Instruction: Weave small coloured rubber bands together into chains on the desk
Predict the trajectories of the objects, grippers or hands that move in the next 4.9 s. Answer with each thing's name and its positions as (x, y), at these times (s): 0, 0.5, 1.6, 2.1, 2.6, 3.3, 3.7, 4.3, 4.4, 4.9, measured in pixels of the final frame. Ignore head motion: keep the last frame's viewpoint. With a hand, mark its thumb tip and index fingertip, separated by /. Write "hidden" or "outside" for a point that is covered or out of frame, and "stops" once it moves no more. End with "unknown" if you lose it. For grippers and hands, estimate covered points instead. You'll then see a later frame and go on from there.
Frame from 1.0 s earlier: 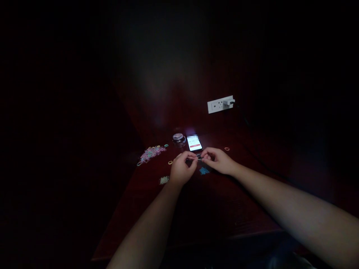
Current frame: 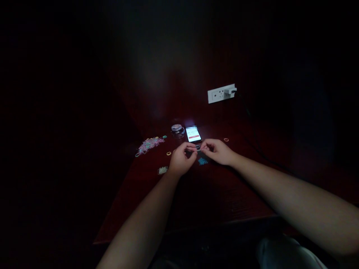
left hand: (197, 152)/(196, 147) (196, 153)/(196, 148) (198, 153)/(199, 152) stops

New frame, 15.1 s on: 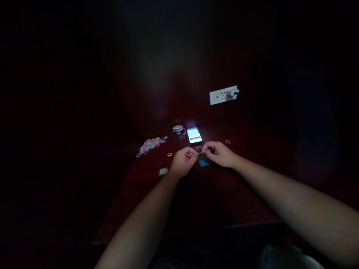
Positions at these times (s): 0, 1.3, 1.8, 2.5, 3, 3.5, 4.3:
small pale linked rubber bands: (200, 153) (201, 153) (201, 154) (201, 154) (201, 153) (200, 153) (150, 170)
left hand: (198, 155)/(197, 156) (199, 155)/(198, 156) (199, 155)/(199, 156) (200, 155)/(199, 156) (199, 156)/(198, 156) (198, 155)/(198, 156) (148, 174)/(149, 174)

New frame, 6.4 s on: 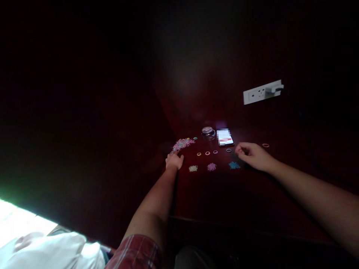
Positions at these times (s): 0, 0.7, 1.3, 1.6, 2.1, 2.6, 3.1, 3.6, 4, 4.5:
small pastel rubber band piece: hidden (214, 138) (231, 152) stops
left hand: (183, 155)/(180, 152) (210, 143)/(211, 141) (228, 154)/(229, 153) stops
right hand: (235, 154)/(239, 156) (235, 155)/(236, 156) (231, 155)/(232, 153) (232, 155)/(234, 156) (231, 156)/(234, 157) (232, 157)/(232, 154) (232, 156)/(233, 156) stops

